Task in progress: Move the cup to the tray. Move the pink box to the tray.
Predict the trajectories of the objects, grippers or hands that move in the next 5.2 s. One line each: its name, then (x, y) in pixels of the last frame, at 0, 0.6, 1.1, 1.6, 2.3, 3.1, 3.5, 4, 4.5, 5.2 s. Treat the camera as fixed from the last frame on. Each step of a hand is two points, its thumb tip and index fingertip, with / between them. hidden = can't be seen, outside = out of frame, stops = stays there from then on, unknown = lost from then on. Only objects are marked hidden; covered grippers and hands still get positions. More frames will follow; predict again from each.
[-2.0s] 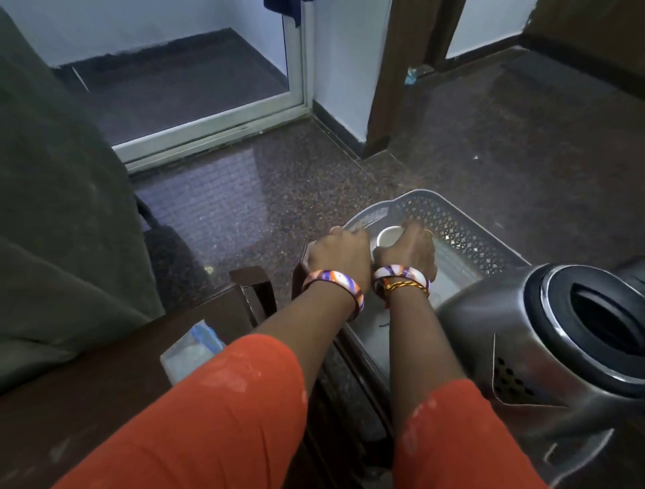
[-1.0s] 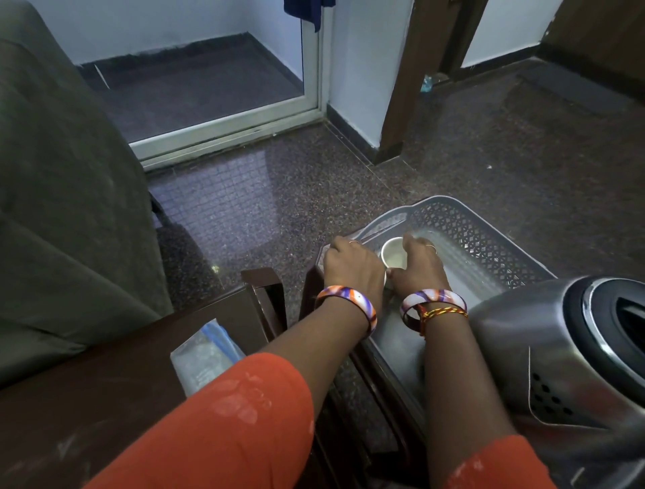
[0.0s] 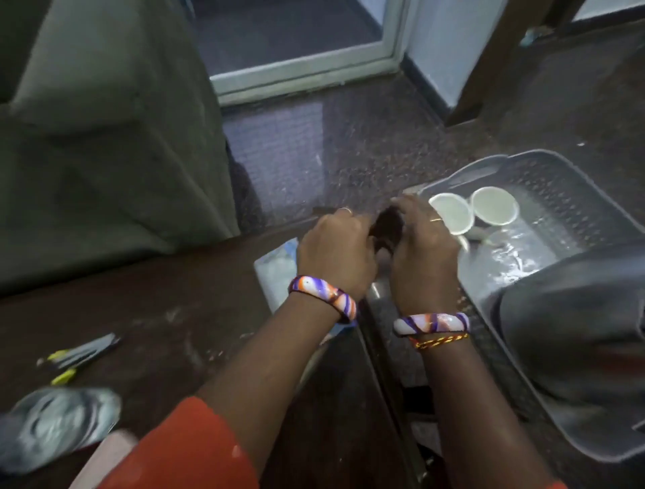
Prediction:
pink lidded box: (104, 459) (104, 459) outside outside outside (595, 73) outside (571, 173) (577, 164) (562, 159)
pink lidded box: hidden outside outside outside outside (522, 99) outside (566, 194) (567, 190) (564, 201)
left hand: (369, 229)/(372, 222) outside outside outside outside (542, 127)/(514, 111) outside (583, 203)/(544, 221) (585, 194)/(563, 207) (536, 181)/(525, 183)
right hand: (400, 226)/(395, 203) outside/(106, 461) outside/(137, 473) outside outside (555, 92)/(524, 56) (635, 139)/(627, 155) (539, 183)/(551, 195) (577, 208)/(578, 163) (562, 216)/(551, 215)

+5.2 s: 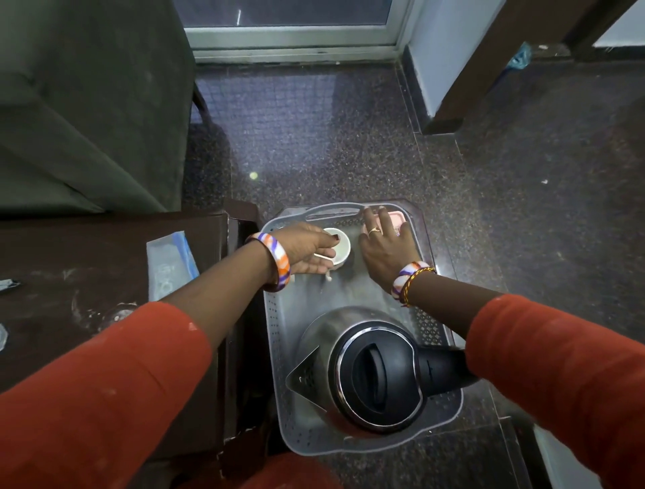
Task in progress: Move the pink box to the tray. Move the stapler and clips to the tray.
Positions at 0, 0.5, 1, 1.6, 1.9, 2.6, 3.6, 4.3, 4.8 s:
pink lidded box: (387, 223) (389, 243) stops
blue stapler: outside outside outside outside outside outside (349, 252) (374, 293) (376, 302)
yellow-tipped metal clip: (8, 285) (8, 285) (8, 285) (8, 285) (8, 285) outside (429, 218) (406, 297) (400, 302)
left hand: (338, 241)/(340, 238) (179, 246)/(173, 250) outside outside outside outside (355, 256)/(351, 242) (370, 283)/(368, 284) (371, 293)/(363, 296)
right hand: (383, 268)/(383, 264) (259, 231)/(255, 216) outside outside outside outside (425, 232)/(421, 225) (413, 313)/(407, 289) (407, 294)/(396, 279)

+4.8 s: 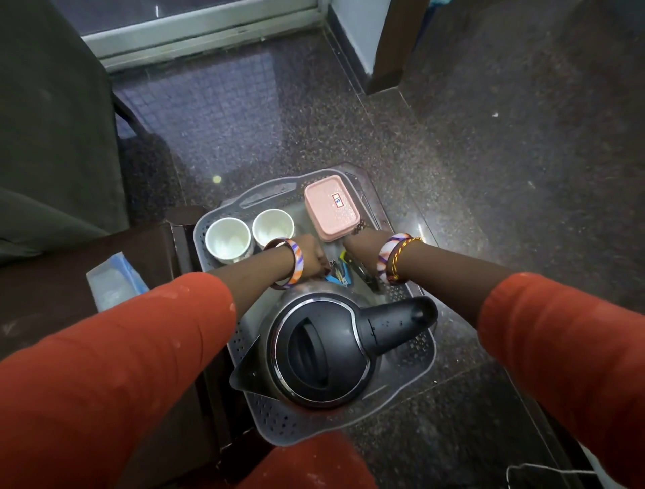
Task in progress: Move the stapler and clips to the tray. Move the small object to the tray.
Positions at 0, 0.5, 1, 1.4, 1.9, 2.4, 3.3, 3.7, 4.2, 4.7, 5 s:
blue stapler: (338, 273) (333, 271) (331, 272) (333, 272) (336, 268) (328, 263) stops
yellow-tipped metal clip: (359, 267) (364, 272) (362, 266) (358, 269) (356, 262) (352, 254) stops
small purple spool: hidden hidden hidden hidden hidden hidden outside (38, 468) (13, 367) (231, 281) (235, 287)
small cream spool: hidden hidden hidden hidden hidden hidden (82, 386) (81, 364) (79, 329) (258, 268) (257, 280)
left hand: (327, 266)/(322, 270) (317, 264)/(321, 260) (315, 262)/(315, 277) (320, 264)/(320, 276) (322, 264)/(323, 267) (250, 241)/(263, 237) outside (0, 480)/(20, 472) outside/(16, 377) (226, 290)/(226, 277) (227, 289)/(233, 284)
right hand: (362, 257)/(350, 246) (369, 249)/(351, 244) (399, 261)/(395, 259) (394, 287)/(394, 273) (362, 262)/(367, 257) (282, 224)/(283, 223) (40, 428)/(52, 401) (84, 386)/(82, 369) (32, 360)/(29, 339) (241, 266)/(238, 259) (263, 275)/(265, 283)

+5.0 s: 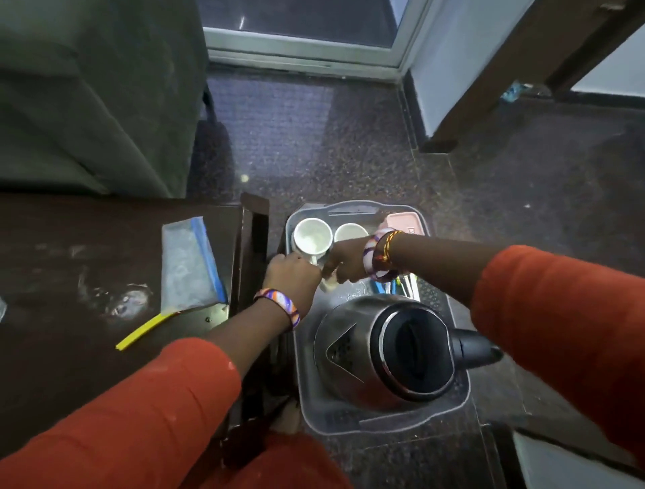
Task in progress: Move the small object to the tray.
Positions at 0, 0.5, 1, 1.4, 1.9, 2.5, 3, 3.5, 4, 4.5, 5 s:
small purple spool: (318, 279) (315, 289) (312, 298) stops
small cream spool: (331, 279) (321, 292) (327, 294) stops
clear zip bag with blue seal: (190, 265) (190, 265) (190, 265) (190, 265) (191, 267) (191, 193) (479, 201) (479, 272) (450, 327) (439, 320) (439, 320)
left hand: (306, 278)/(307, 276) (306, 283)/(302, 281) (250, 280)/(251, 275) (130, 349)/(126, 333) (137, 326)/(129, 315) (159, 227)/(161, 222) (392, 225)/(387, 222) (447, 253)/(432, 243) (449, 278)/(443, 269) (437, 283)/(429, 277) (402, 250)/(400, 241)
right hand: (352, 276)/(344, 284) (339, 293)/(328, 293) (324, 270)/(304, 285) (160, 272)/(141, 280) (180, 287)/(212, 273) (192, 192)/(186, 214) (517, 219)/(515, 224) (520, 282)/(520, 280) (461, 326)/(470, 336) (456, 321)/(458, 322) (470, 234)/(467, 235)

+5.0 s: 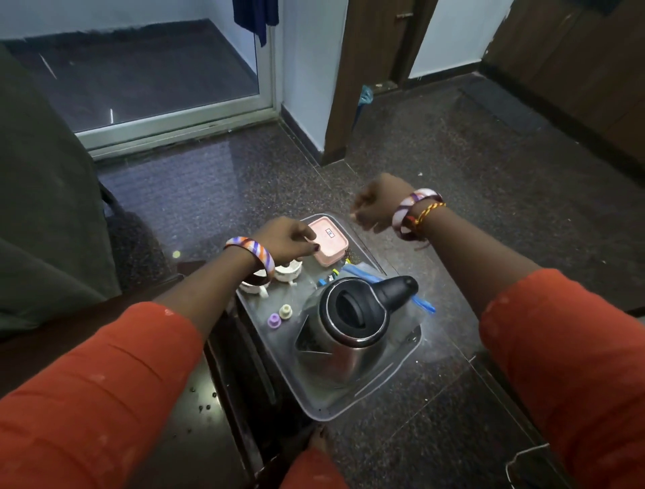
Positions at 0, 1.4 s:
left hand: (316, 246)/(315, 241) (96, 438)/(107, 427)
right hand: (354, 215)/(355, 216) (159, 416)/(157, 412)

